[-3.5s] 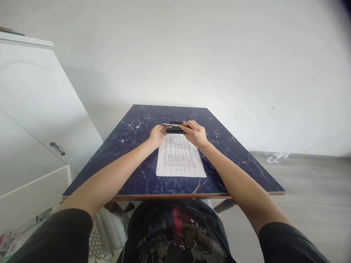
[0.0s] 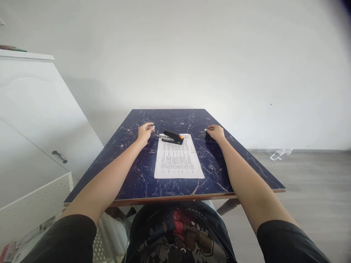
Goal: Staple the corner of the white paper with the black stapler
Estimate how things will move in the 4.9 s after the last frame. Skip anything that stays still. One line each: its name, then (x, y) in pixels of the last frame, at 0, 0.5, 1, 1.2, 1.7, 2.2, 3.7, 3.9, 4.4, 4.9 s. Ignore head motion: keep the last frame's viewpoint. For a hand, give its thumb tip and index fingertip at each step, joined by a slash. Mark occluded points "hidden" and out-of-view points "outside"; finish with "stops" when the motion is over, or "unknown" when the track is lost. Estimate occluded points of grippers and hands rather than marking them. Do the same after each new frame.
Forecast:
small strip of staples: (152, 126) (158, 128) (162, 134) (162, 135) hidden hidden hidden hidden hidden hidden
left hand: (153, 127)/(154, 124) (160, 131)/(161, 127) (161, 136)/(164, 135) (161, 136)/(164, 136) (160, 137)/(164, 136) (160, 136)/(163, 136) (161, 136)/(162, 136) (161, 136)/(162, 136) (161, 137)/(162, 138) (154, 132)/(157, 133)
right hand: (208, 131)/(207, 129) (207, 132)/(204, 129) (206, 133)/(202, 131) (206, 132)/(202, 131) (205, 132)/(202, 131) (203, 132)/(200, 131) (203, 132)/(200, 132) (203, 132)/(200, 132) (203, 133)/(200, 132) (185, 132)/(184, 130)

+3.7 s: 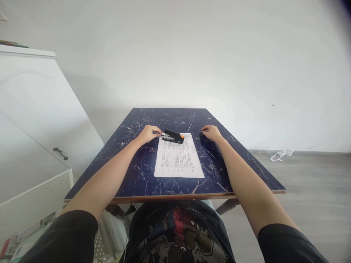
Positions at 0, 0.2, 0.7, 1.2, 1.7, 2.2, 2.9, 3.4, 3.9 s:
black stapler: (173, 136) (173, 136) (173, 136) (173, 136) (173, 135) (174, 135) (175, 137) (217, 140) (221, 139)
white printed paper sheets: (178, 155) (178, 155) (178, 155) (178, 155) (178, 155) (178, 155) (180, 157) (227, 161) (226, 162)
left hand: (161, 135)/(162, 135) (161, 135)/(162, 135) (161, 136)/(162, 136) (155, 131)/(157, 132) (161, 134)/(163, 132) (163, 134)/(165, 133) (154, 133)/(150, 130) stops
right hand: (204, 132)/(200, 131) (204, 132)/(201, 131) (203, 132)/(200, 131) (186, 131)/(185, 129) (178, 143)/(176, 136) (176, 143)/(175, 135) (177, 144)/(178, 138) (218, 147)/(216, 140) (185, 134)/(185, 134)

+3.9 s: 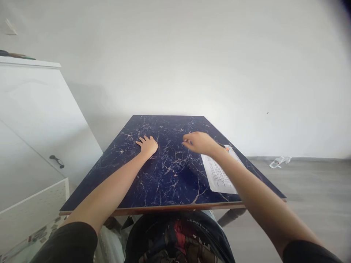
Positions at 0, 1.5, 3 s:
black stapler: (224, 148) (224, 148) (206, 148)
white printed paper sheets: (224, 172) (224, 172) (217, 169)
left hand: (155, 142)/(151, 138) (154, 142)/(151, 139) (205, 176)/(200, 172)
right hand: (185, 142)/(185, 142) (164, 145)/(165, 148) (201, 149)/(200, 146)

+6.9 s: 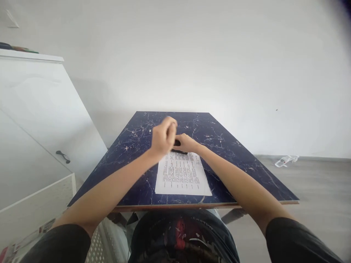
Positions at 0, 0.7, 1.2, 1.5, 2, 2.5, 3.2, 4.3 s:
black stapler: hidden (206, 140) (200, 140) (197, 139) (192, 139) (190, 139) stops
left hand: (174, 128)/(178, 134) (175, 146)/(176, 140) stops

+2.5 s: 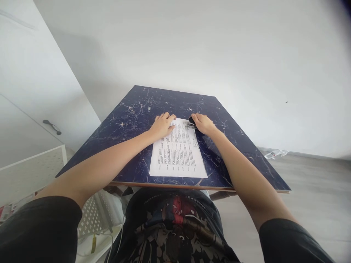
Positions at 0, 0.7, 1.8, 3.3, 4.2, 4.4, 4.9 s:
black stapler: (192, 122) (191, 122) (190, 122) (205, 121) (185, 119) (182, 121) (181, 124)
white printed paper sheets: (178, 148) (178, 148) (178, 149) (178, 149) (183, 140) stops
left hand: (174, 126)/(176, 120) (174, 126)/(177, 120) (174, 126)/(177, 121) (174, 126)/(175, 121) (180, 134)/(178, 123) (178, 128)/(177, 120) (175, 133)/(175, 124)
right hand: (191, 114)/(190, 121) (190, 117)/(190, 124) (189, 117)/(191, 124) (204, 124)/(204, 119) (185, 123)/(188, 120) (182, 125)/(185, 123) (183, 128)/(184, 123)

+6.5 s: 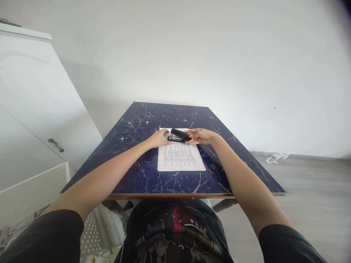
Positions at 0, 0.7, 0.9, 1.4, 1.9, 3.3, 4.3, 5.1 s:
black stapler: (180, 136) (179, 136) (179, 135) (174, 129) (175, 127) (178, 137) stops
left hand: (172, 144)/(170, 133) (169, 140)/(169, 134) (167, 137)/(168, 131) (160, 123)/(164, 123) (162, 128)/(164, 126) (175, 133)/(176, 134) (151, 128)/(149, 122) (150, 128)/(151, 128)
right hand: (190, 137)/(184, 133) (182, 140)/(181, 135) (181, 139)/(183, 137) (182, 130)/(175, 130) (184, 129)/(176, 128) (176, 134)/(171, 133) (205, 130)/(205, 128) (211, 132)/(208, 128)

